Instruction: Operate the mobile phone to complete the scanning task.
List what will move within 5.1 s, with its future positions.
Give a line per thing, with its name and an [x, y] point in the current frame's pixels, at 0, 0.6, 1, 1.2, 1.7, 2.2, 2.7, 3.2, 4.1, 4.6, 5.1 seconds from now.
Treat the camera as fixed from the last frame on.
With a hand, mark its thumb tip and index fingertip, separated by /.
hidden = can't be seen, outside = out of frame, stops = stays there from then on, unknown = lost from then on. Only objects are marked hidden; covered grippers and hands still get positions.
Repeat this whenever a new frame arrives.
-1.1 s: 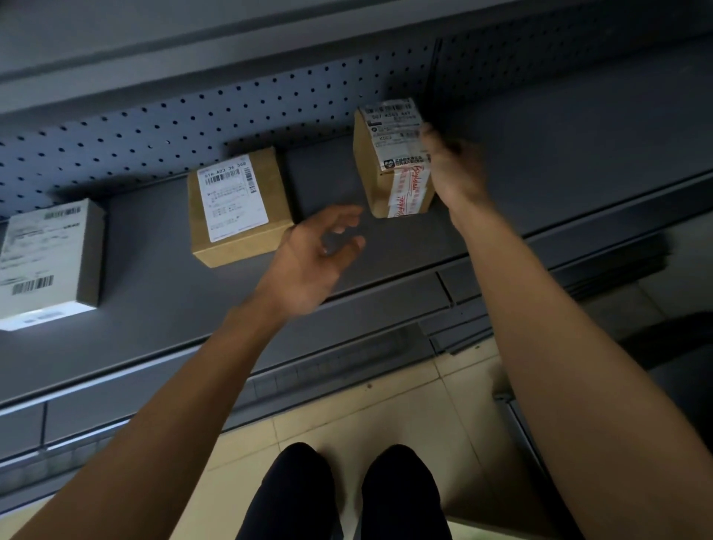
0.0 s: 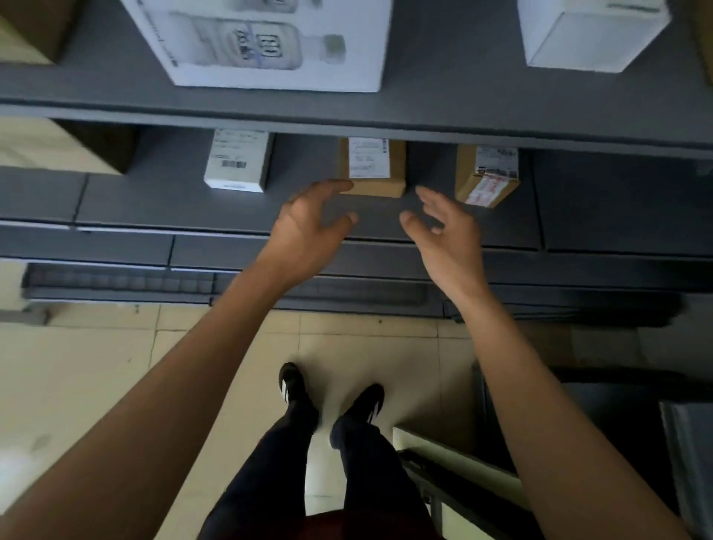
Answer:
left hand: [353, 212]/[351, 184] outside outside outside outside outside outside outside outside outside outside
right hand: [403, 213]/[412, 187] [20, 258]/[33, 216] outside outside outside outside outside outside outside outside outside

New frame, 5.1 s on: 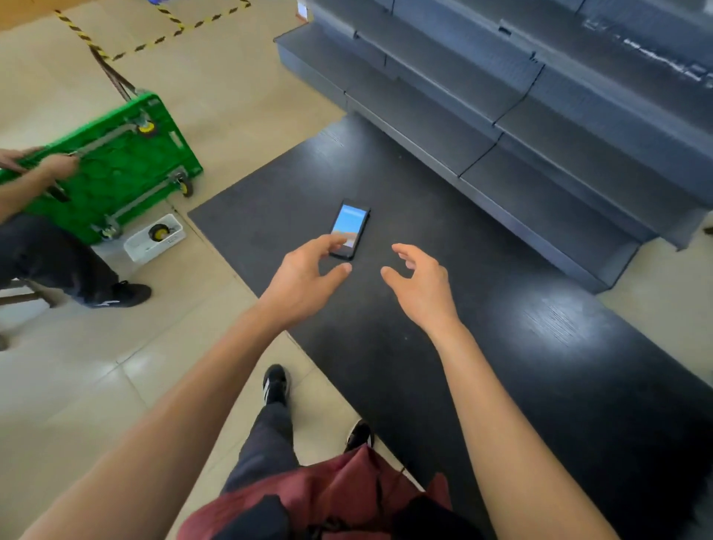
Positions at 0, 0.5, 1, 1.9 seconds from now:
black mobile phone: [349, 229] [349, 229] [349, 229] [327, 218]
left hand: [347, 265]/[347, 237] [311, 211]/[317, 197] [321, 222]/[322, 217] [305, 214]/[308, 212]
right hand: [386, 266]/[394, 244] [346, 232]/[362, 220] [348, 243]/[371, 231] [325, 231]/[336, 231]

